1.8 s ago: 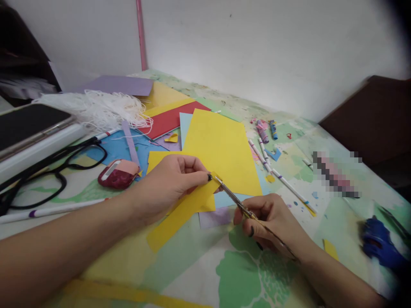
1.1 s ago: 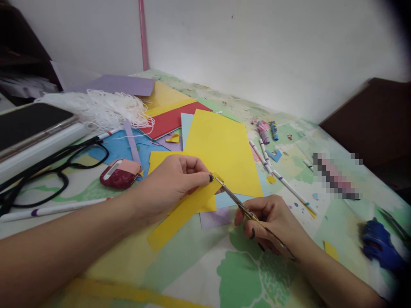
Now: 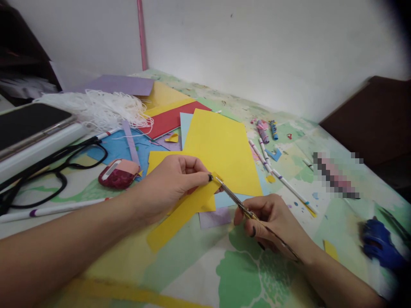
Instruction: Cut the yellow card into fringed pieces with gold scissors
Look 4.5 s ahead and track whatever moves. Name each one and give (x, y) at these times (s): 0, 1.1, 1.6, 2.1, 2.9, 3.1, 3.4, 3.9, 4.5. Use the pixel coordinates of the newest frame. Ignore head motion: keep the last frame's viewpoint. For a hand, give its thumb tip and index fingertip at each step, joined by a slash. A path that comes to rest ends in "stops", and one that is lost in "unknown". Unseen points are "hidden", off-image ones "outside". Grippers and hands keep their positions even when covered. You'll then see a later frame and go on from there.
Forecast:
left hand: (213, 177)/(208, 179) (212, 177)/(209, 179) (214, 177)/(209, 179) (215, 177)/(209, 179) (213, 177)/(209, 179) (216, 175)/(215, 176) (217, 176)/(217, 179) (217, 178)/(212, 182) (217, 179)/(213, 182)

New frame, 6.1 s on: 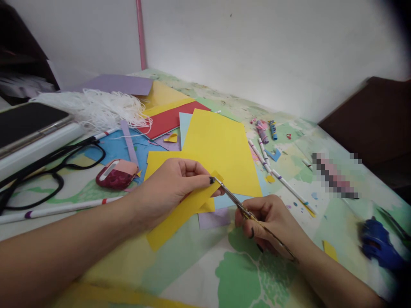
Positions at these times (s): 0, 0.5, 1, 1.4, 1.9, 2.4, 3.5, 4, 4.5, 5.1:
yellow card strip: (183, 210) (187, 210) (186, 210) (186, 210) (185, 210) (185, 210) (186, 210) (185, 210) (184, 210) (188, 198)
gold scissors: (252, 218) (257, 218) (255, 219) (254, 219) (253, 219) (252, 218) (255, 219) (253, 219) (251, 219) (261, 212)
left hand: (218, 179)/(213, 184) (218, 177)/(217, 182) (217, 179)/(214, 183) (217, 180)/(214, 183) (216, 180)/(213, 183) (216, 180)/(214, 182) (217, 179)/(213, 183) (216, 179)/(214, 182) (216, 179)/(215, 183) (218, 171)/(208, 168)
right hand: (235, 231)/(240, 234) (243, 225)/(241, 230) (246, 226)/(241, 232) (242, 227)/(241, 232) (238, 228)/(241, 233) (232, 231)/(239, 232) (244, 227)/(238, 232) (239, 228)/(240, 233) (233, 229)/(238, 232) (248, 214)/(245, 226)

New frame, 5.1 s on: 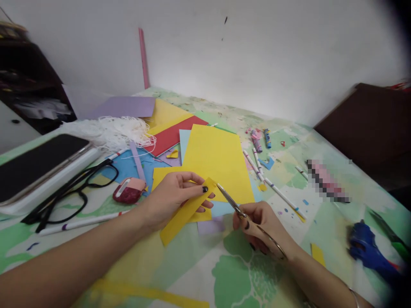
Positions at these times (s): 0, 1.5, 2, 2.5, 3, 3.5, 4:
yellow card strip: (187, 210) (185, 214) (188, 224) (191, 223) (192, 218) stops
gold scissors: (248, 220) (250, 227) (250, 229) (249, 229) (247, 227) stops
left hand: (211, 187)/(204, 184) (210, 188)/(207, 188) (213, 194)/(214, 196) (214, 197)/(216, 201) (215, 197)/(216, 202) stops
right hand: (236, 222)/(237, 232) (235, 232)/(241, 239) (236, 238)/(241, 242) (237, 233)/(238, 241) (236, 231)/(236, 240) (234, 230)/(236, 240) (230, 233)/(235, 240)

